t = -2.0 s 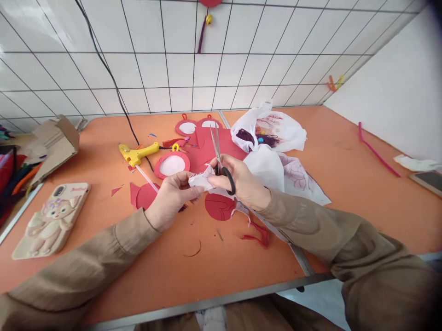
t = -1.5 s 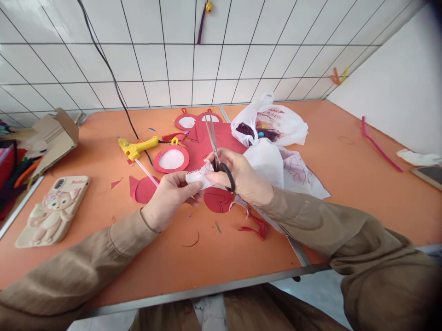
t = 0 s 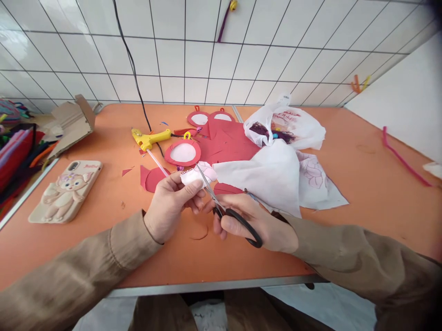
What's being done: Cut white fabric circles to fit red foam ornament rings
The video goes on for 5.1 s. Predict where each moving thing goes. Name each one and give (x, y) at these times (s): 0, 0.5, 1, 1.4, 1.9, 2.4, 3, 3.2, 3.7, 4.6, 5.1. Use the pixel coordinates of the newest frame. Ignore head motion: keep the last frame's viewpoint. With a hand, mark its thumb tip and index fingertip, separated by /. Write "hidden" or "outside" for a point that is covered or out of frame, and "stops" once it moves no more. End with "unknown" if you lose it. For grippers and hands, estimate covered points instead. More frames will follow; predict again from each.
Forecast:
black-handled scissors: (217, 203) (217, 203) (218, 200) (220, 201) (223, 199) (238, 180) (238, 181) (238, 180) (235, 180) (236, 178) (239, 175)
small white fabric piece with pink print: (198, 176) (199, 176) (201, 177) (203, 175) (200, 175) (200, 178) (217, 203) (217, 203) (214, 201) (211, 198) (211, 198)
left hand: (209, 181)/(201, 186) (210, 180)/(202, 192) (209, 183)/(202, 194) (210, 182)/(203, 192) (205, 180)/(199, 188) (203, 181)/(197, 189) (222, 201)/(214, 210) (226, 207)/(215, 204) (222, 197)/(209, 205) (217, 198)/(215, 181) (216, 198)/(212, 179)
right hand: (215, 224)/(211, 219) (216, 224)/(213, 223) (223, 225)/(213, 221) (225, 228)/(217, 224) (231, 220)/(215, 216) (234, 195)/(220, 191) (222, 203)/(221, 192) (222, 202)/(222, 192) (217, 200)/(220, 191) (216, 198)/(221, 186) (218, 196)/(221, 182)

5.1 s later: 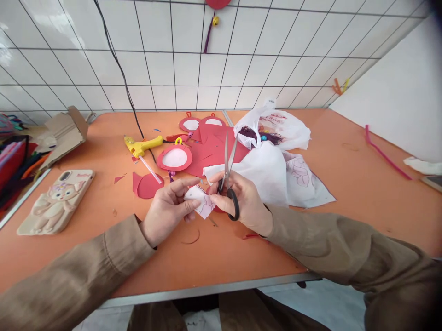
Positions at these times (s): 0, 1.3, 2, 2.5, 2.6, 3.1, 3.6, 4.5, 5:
black-handled scissors: (227, 178) (216, 201) (220, 185) (220, 185) (222, 185) (221, 186) (218, 189) (220, 187) (227, 185)
small white fabric piece with pink print: (200, 201) (200, 204) (198, 204) (201, 203) (201, 201) (199, 202) (200, 206) (201, 202) (184, 179)
left hand: (205, 201)/(201, 183) (203, 192)/(211, 201) (200, 190)/(209, 203) (200, 191)/(210, 202) (205, 203)/(209, 203) (212, 203)/(207, 203) (216, 208)/(208, 213) (209, 200)/(205, 204) (182, 174)/(181, 182)
right hand: (207, 199)/(210, 185) (208, 205)/(197, 189) (208, 196)/(204, 184) (207, 195)/(204, 178) (208, 195)/(204, 178) (209, 197)/(205, 182) (207, 201)/(202, 188) (205, 200)/(205, 186) (220, 206)/(206, 178)

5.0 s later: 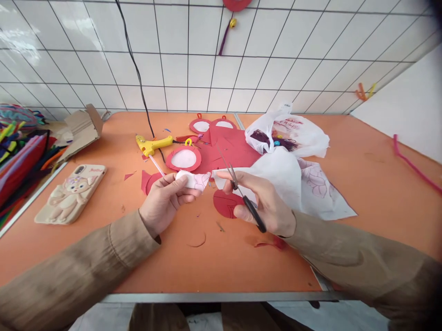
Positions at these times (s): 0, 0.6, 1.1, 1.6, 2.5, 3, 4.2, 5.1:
black-handled scissors: (239, 189) (243, 195) (234, 197) (233, 198) (233, 199) (227, 202) (217, 219) (215, 223)
small white fabric piece with pink print: (193, 180) (193, 179) (200, 187) (200, 190) (199, 189) (193, 183) (224, 183) (211, 178)
left hand: (191, 175)/(190, 182) (187, 171)/(187, 180) (196, 181)/(198, 188) (197, 182)/(197, 191) (197, 180)/(195, 189) (191, 175)/(190, 184) (233, 181)/(227, 188) (200, 164)/(208, 177)
right hand: (231, 210)/(216, 181) (246, 213)/(268, 202) (234, 223)/(255, 208) unknown

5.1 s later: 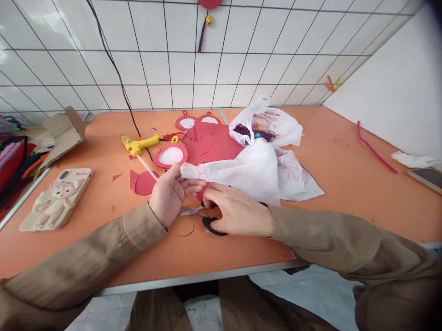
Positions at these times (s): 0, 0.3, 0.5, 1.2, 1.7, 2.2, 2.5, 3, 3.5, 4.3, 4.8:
black-handled scissors: (202, 212) (199, 211) (196, 216) (200, 199) (203, 198) (203, 196) (205, 198) (199, 203) stops
small white fabric piece with pink print: (195, 172) (191, 173) (190, 177) (178, 165) (194, 172) (198, 171) (199, 172) (197, 175) (208, 180) (208, 189) (209, 194)
left hand: (184, 160)/(192, 171) (194, 177)/(192, 174) (196, 178)/(191, 178) (183, 165)/(180, 167) (200, 169)/(194, 173) (203, 167)/(198, 172) (202, 167)/(197, 171) (199, 171)/(197, 176) (215, 182)/(209, 179) (212, 180)/(203, 194) (213, 186)/(201, 198)
right hand: (211, 221)/(208, 209) (209, 220)/(209, 217) (209, 224)/(207, 219) (209, 212)/(212, 211) (208, 206)/(207, 202) (205, 195)/(204, 193) (206, 197)/(202, 194) (216, 180)/(228, 185) (209, 177)/(215, 185) (209, 183)/(210, 180) (213, 176)/(216, 189)

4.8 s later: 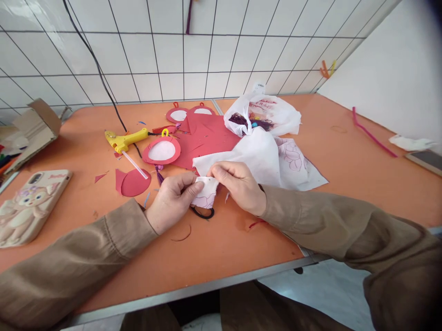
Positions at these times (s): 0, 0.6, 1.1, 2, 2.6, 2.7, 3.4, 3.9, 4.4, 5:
black-handled scissors: (198, 210) (198, 210) (198, 210) (198, 210) (198, 210) (198, 210) (198, 210) (198, 210) (191, 192) (193, 193)
small white fabric piece with pink print: (205, 191) (205, 191) (203, 186) (205, 182) (198, 179) (197, 178) (185, 168) (178, 164) (174, 160) (170, 155)
left hand: (208, 182)/(196, 197) (208, 182)/(200, 197) (208, 177)/(200, 192) (209, 178)/(204, 192) (202, 176)/(197, 187) (198, 173)/(195, 185) (192, 169)/(187, 178) (185, 164)/(181, 174) (180, 159)/(173, 174) (177, 153)/(171, 166)
right hand: (208, 170)/(213, 185) (213, 175)/(209, 182) (215, 163)/(208, 164) (204, 179)/(205, 179) (205, 177)/(211, 184) (204, 178)/(212, 185) (203, 186)/(201, 186) (204, 188)/(197, 184) (200, 198)/(196, 193) (215, 205)/(203, 196)

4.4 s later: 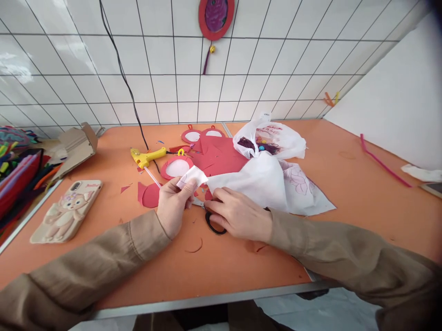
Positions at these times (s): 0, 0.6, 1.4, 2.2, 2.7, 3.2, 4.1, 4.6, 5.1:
black-handled scissors: (206, 207) (208, 208) (213, 163) (216, 158) (223, 166) (221, 180) (228, 181) stops
small white fabric piece with pink print: (192, 178) (189, 174) (195, 170) (195, 170) (175, 143) (200, 165) (216, 189) (213, 180) (212, 186)
left hand: (198, 178)/(190, 190) (196, 173)/(189, 183) (201, 171)/(196, 179) (204, 177)/(195, 185) (183, 153)/(178, 162) (208, 174)/(196, 182) (201, 184)/(206, 190) (208, 171)/(207, 180) (217, 185)/(206, 191)
right hand: (211, 213)/(207, 208) (226, 222)/(214, 212) (204, 182)/(208, 165) (205, 173)/(210, 158) (227, 175)/(227, 166) (228, 191)/(231, 192) (212, 176)/(218, 193) (212, 182)/(219, 184) (213, 183)/(209, 175)

